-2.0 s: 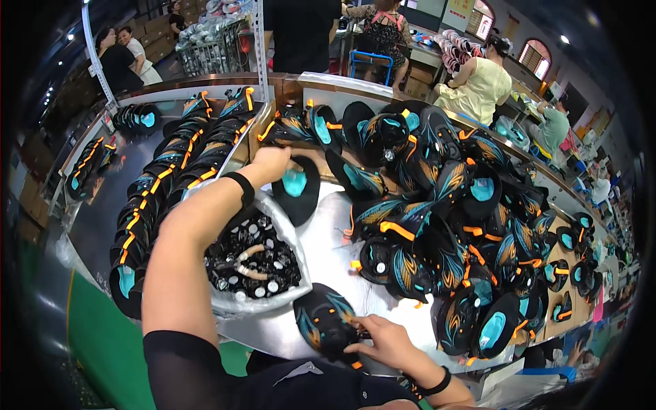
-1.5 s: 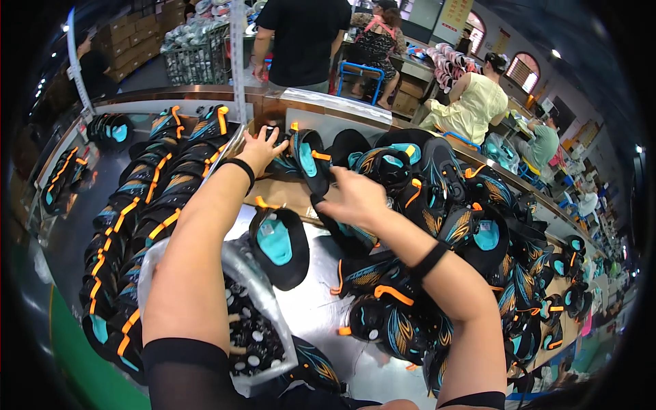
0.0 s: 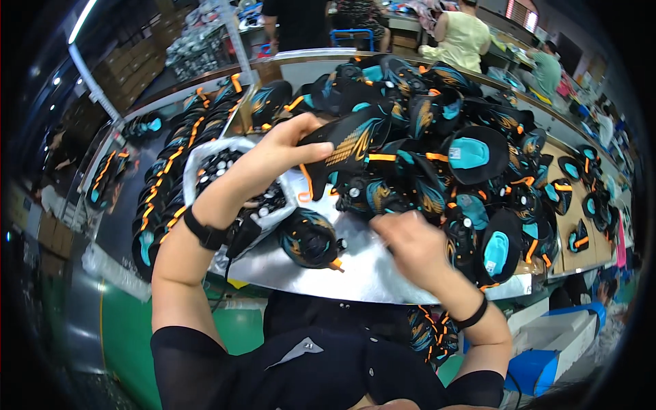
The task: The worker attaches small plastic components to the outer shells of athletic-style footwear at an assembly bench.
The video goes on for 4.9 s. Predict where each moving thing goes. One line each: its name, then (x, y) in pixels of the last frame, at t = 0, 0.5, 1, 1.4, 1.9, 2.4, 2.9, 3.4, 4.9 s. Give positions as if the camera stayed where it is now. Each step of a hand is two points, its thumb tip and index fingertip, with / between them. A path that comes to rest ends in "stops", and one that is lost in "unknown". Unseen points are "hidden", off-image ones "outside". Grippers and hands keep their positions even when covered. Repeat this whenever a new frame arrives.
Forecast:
black shoe upper with teal and orange pattern: (311, 238) (313, 262) (320, 256) (326, 270) (318, 260) (315, 261) (316, 259) (314, 259) (336, 268)
black shoe upper with teal and orange pattern: (346, 143) (340, 210) stops
left hand: (332, 153)/(329, 145) (278, 268)/(294, 265) (318, 302)/(338, 293) (322, 276)/(333, 265) (325, 270)/(333, 273) (331, 275)/(335, 281) (331, 274)/(335, 279) (332, 274)/(337, 277) (334, 280)/(339, 277)
right hand: (393, 239)/(384, 220) (368, 229)/(353, 203) (334, 250)/(331, 236) (342, 257)/(340, 244) (359, 248)/(351, 250) (356, 248)/(347, 249) (359, 250)/(350, 251) (359, 251)/(351, 251) (344, 306)/(338, 289)

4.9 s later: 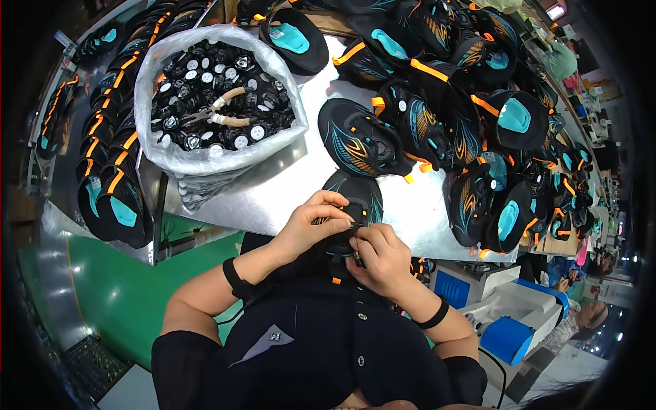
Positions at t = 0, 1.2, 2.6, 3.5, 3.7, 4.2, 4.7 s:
black shoe upper with teal and orange pattern: (351, 213) (416, 202) hidden (302, 47) stops
black shoe upper with teal and orange pattern: (361, 139) (361, 139) (401, 172) (399, 166) stops
black shoe upper with teal and orange pattern: outside outside (340, 80) (333, 200) (347, 214) (337, 208) (336, 203)
left hand: (346, 228)/(350, 223) (378, 225)/(413, 186) (301, 53)/(311, 35) (353, 253)/(362, 237) (353, 225)/(361, 213) (340, 203)/(352, 206) (341, 203)/(353, 208)
right hand: (355, 258)/(353, 240) (410, 182)/(410, 164) (425, 207)/(443, 189) (337, 192)/(335, 170) (369, 201)/(366, 181) (373, 215)/(368, 194) (394, 196)/(378, 184)

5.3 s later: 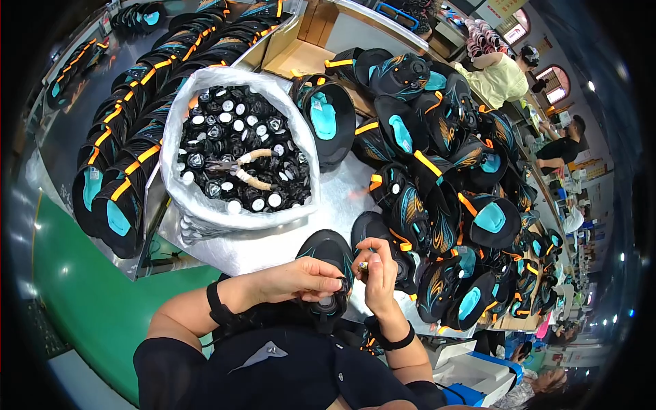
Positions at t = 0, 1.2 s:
black shoe upper with teal and orange pattern: (325, 272) (332, 292)
left hand: (340, 282)/(344, 293) (350, 251)/(354, 248)
right hand: (373, 253)/(360, 248) (365, 288)/(363, 286)

